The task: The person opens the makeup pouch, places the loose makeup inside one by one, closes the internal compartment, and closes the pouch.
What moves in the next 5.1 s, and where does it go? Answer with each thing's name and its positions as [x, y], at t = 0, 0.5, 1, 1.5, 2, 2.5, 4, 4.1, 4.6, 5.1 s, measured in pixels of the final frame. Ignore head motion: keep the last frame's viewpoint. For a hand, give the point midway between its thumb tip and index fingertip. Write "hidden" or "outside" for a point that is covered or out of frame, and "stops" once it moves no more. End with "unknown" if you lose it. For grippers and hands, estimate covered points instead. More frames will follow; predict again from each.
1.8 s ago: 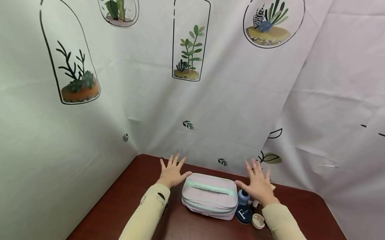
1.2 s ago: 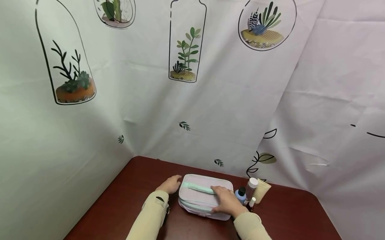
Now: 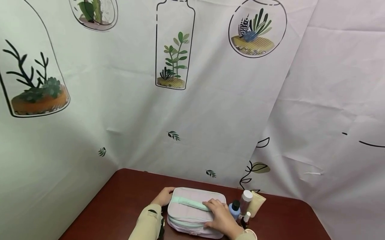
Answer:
left hand: [174, 194] [172, 196] [169, 198] [165, 204] [162, 210] [163, 217] [167, 210] [168, 210] [174, 211] [178, 213]
right hand: [200, 218] [200, 219] [202, 219] [203, 219] [203, 216] [202, 214] [212, 225] [211, 226] [202, 230] [193, 227]

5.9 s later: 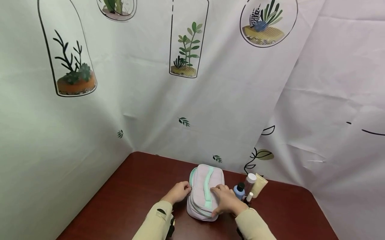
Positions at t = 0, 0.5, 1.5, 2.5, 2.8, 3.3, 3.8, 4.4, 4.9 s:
lilac makeup pouch with mint lining: [206, 192] [206, 192] [210, 190] [208, 191] [207, 187] [207, 185] [206, 184] [207, 184] [205, 201]
left hand: [187, 193] [186, 193] [186, 201] [184, 207] [185, 204] [191, 203] [197, 203] [197, 208] [179, 191]
right hand: [208, 206] [215, 213] [208, 209] [214, 198] [212, 193] [210, 189] [209, 188] [209, 191] [218, 199]

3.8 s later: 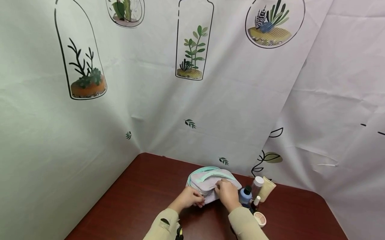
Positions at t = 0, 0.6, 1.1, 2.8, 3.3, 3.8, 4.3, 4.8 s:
lilac makeup pouch with mint lining: [212, 185] [213, 186] [211, 203] [209, 197] stops
left hand: [202, 204] [203, 209] [185, 192] [181, 188] [180, 187] [184, 173] [191, 169] [193, 168]
right hand: [215, 190] [215, 193] [224, 202] [223, 206] [221, 203] [230, 182] [232, 176] [245, 179]

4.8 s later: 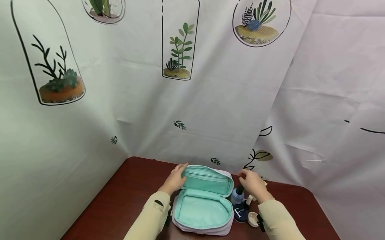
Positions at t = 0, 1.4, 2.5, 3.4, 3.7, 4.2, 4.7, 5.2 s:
small dark bottle with white cap: [247, 203] [243, 185] [196, 175] [188, 179] stops
right hand: [238, 179] [244, 184] [196, 176] [189, 183] [188, 188] [211, 181] [240, 191] [243, 204]

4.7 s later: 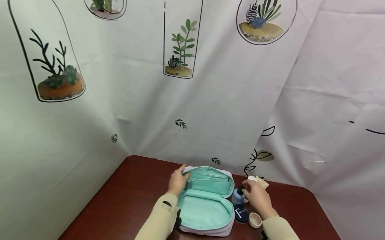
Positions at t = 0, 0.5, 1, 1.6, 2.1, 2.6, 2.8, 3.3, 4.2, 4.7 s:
round navy compact with letter F: [241, 214] [241, 214] [241, 213] [237, 199] [218, 177] [205, 172] [203, 175] [202, 178] [202, 185] [202, 185]
right hand: [242, 191] [245, 204] [240, 220] [236, 203] [218, 181] [206, 173] [202, 176] [201, 179] [209, 186] [256, 223]

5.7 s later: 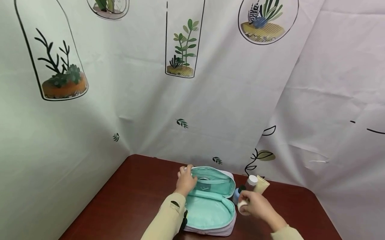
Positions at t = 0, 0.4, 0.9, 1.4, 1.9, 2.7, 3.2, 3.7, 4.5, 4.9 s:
small round cream blush pot: [244, 207] [223, 177] [211, 177] hidden hidden [220, 189] stops
pale yellow cosmetic tube: [261, 186] [261, 186] [261, 186] [261, 186] [261, 186] [261, 186] [261, 186] [257, 188] [270, 174] [242, 168]
left hand: [192, 173] [192, 173] [191, 172] [189, 171] stops
right hand: [240, 210] [220, 181] [209, 181] [220, 187] [219, 189] [252, 180] [250, 188] [261, 181] [279, 166] [252, 160]

